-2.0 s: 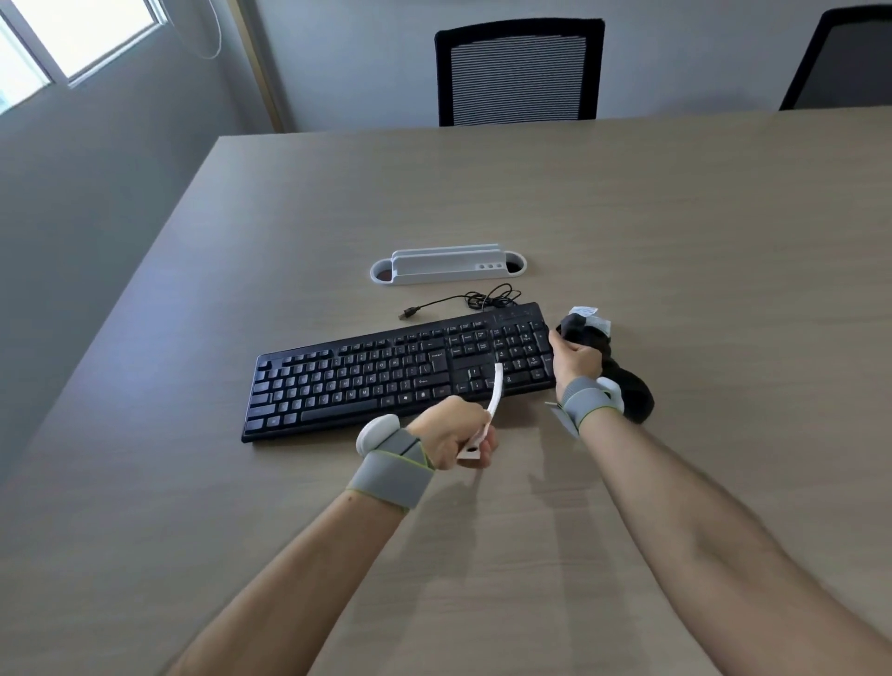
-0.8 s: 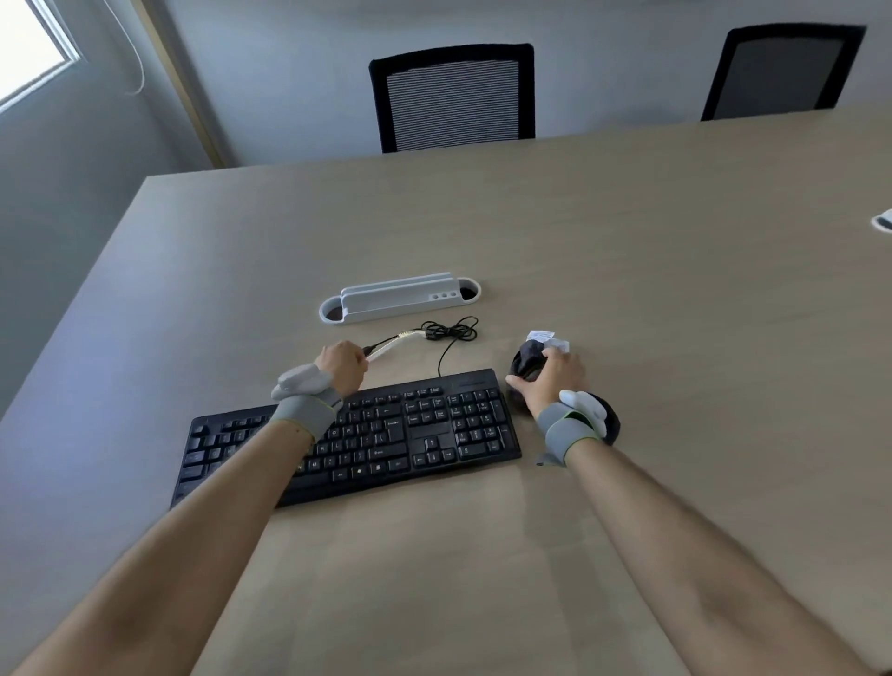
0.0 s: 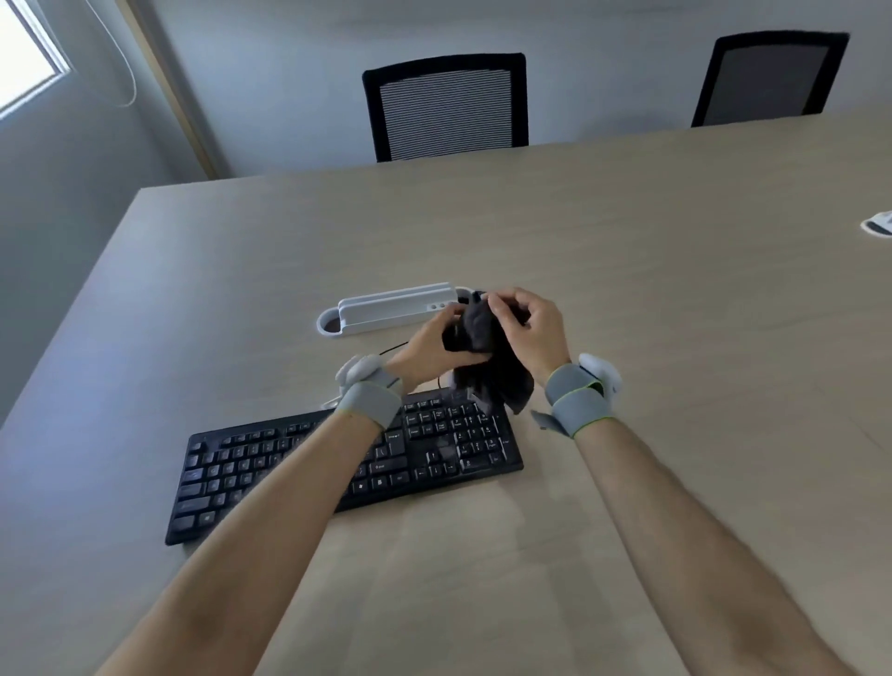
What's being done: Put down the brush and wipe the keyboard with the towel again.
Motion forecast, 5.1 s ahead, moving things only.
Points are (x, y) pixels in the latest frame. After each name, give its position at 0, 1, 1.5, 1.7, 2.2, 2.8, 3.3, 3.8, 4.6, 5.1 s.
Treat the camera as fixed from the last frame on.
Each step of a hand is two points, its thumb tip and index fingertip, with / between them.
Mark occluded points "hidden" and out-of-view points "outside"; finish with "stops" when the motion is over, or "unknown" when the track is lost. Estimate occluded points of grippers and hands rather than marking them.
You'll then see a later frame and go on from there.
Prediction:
dark gray towel: (488, 355) (315, 527) (307, 517) (301, 512) (353, 514) (393, 488) (418, 468) (436, 453) (423, 443) (418, 454)
left hand: (488, 360)/(482, 317) (239, 528)/(266, 466) (248, 534)/(275, 453) (217, 532)/(270, 451) (345, 448)/(325, 474) (408, 456)/(392, 415) (475, 446)/(483, 416) (512, 425)/(483, 383) (473, 402)/(474, 370) (398, 427)/(414, 397)
right hand: (493, 298)/(487, 302) (320, 504)/(292, 485) (311, 445)/(315, 446) (304, 418)/(306, 431) (343, 397)/(343, 407) (515, 408)/(516, 411) (518, 415)/(509, 418) (510, 417)/(489, 425) (495, 393)/(479, 406) (492, 400)/(484, 418)

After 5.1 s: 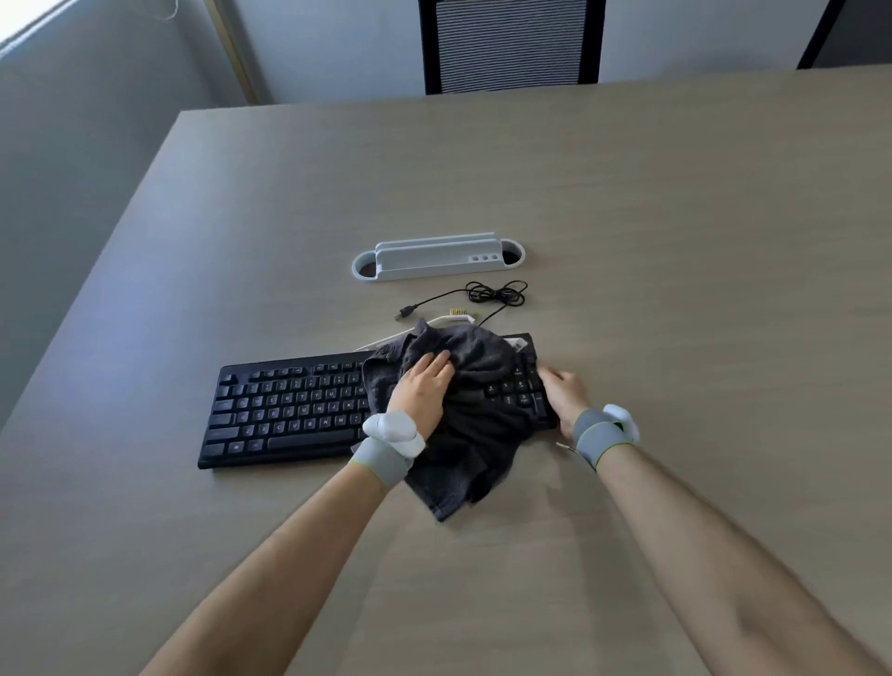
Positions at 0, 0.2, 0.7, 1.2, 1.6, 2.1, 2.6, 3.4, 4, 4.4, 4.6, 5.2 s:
dark gray towel: (449, 411) (409, 407) (271, 417) (290, 421) (270, 431) (288, 420) (289, 432) (435, 419) (431, 426) (436, 421) (440, 424) (467, 254)
black keyboard: (369, 401) (377, 401) (375, 400) (378, 400) (375, 405) (380, 407) (378, 409) (373, 411) (367, 422) stops
left hand: (430, 381)/(449, 353) (371, 375)/(379, 352) (245, 400)/(262, 364) (276, 379)/(289, 364) (225, 424)/(261, 390) (335, 407)/(361, 376) (294, 425)/(293, 419) (435, 405)/(448, 392) (398, 378)/(397, 338) (410, 392)/(399, 396) (420, 427)/(416, 394) (390, 229)/(345, 204)
right hand: (531, 363)/(521, 382) (537, 358)/(533, 386) (540, 356)/(531, 377) (541, 357)/(539, 376) (544, 357)/(541, 379) (546, 358)/(537, 387) (550, 361)/(547, 386) (545, 362)/(541, 401) (469, 384)/(489, 370) (491, 354)/(490, 352) (507, 316)/(517, 306) (593, 167)/(608, 131)

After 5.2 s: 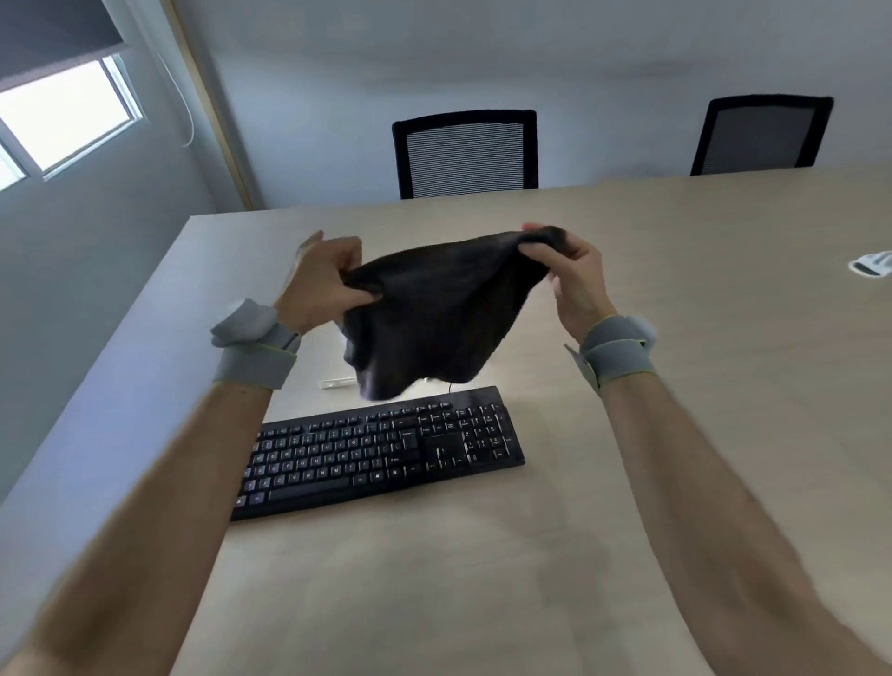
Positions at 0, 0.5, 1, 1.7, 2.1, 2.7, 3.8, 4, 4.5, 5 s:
white cleaning brush: (351, 382) (351, 382) (351, 382) (351, 382) (351, 382) (351, 382) (351, 382) (351, 382) (351, 382) (382, 373)
dark gray towel: (436, 307) (404, 465) (412, 441) (397, 411) (390, 391) (381, 407) (444, 436) (492, 398) (559, 397) (562, 398)
left hand: (382, 292)/(350, 276) (339, 531)/(338, 517) (340, 411)/(344, 409) (329, 406)/(316, 405) (310, 401)/(308, 397) (307, 372)/(294, 376) (415, 442)/(390, 444) (457, 401)/(457, 402) (515, 408)/(510, 394) (378, 378)/(380, 367)
right hand: (516, 248)/(521, 227) (503, 462)/(482, 452) (470, 408)/(474, 401) (474, 371)/(478, 372) (480, 335)/(481, 338) (488, 352)/(491, 367) (473, 433)/(471, 413) (523, 388)/(520, 376) (598, 405)/(595, 394) (546, 393)/(548, 381)

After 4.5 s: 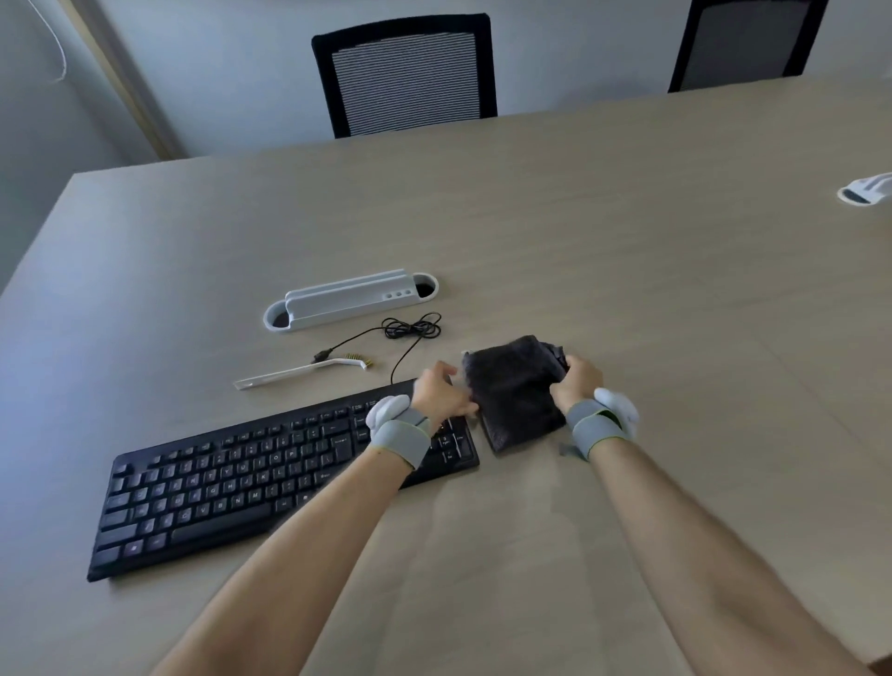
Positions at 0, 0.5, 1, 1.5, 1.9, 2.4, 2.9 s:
white cleaning brush: (302, 369) (304, 371) (381, 298) (489, 329) (479, 334) stops
black bundled USB cable: (410, 328) (410, 328) (410, 328) (410, 328) (410, 328) (380, 331) (382, 331)
left hand: (466, 399)/(461, 380) (303, 374)/(306, 359) (367, 309)/(369, 301) (468, 333)/(478, 332) (420, 300)/(419, 290) (382, 354)/(365, 341) (229, 400)/(222, 396)
right hand: (562, 385)/(559, 370) (504, 374)/(507, 358) (506, 374)/(505, 359) (509, 391)/(503, 369) (508, 390)/(502, 366) (506, 390)/(503, 366) (460, 392)/(463, 390)

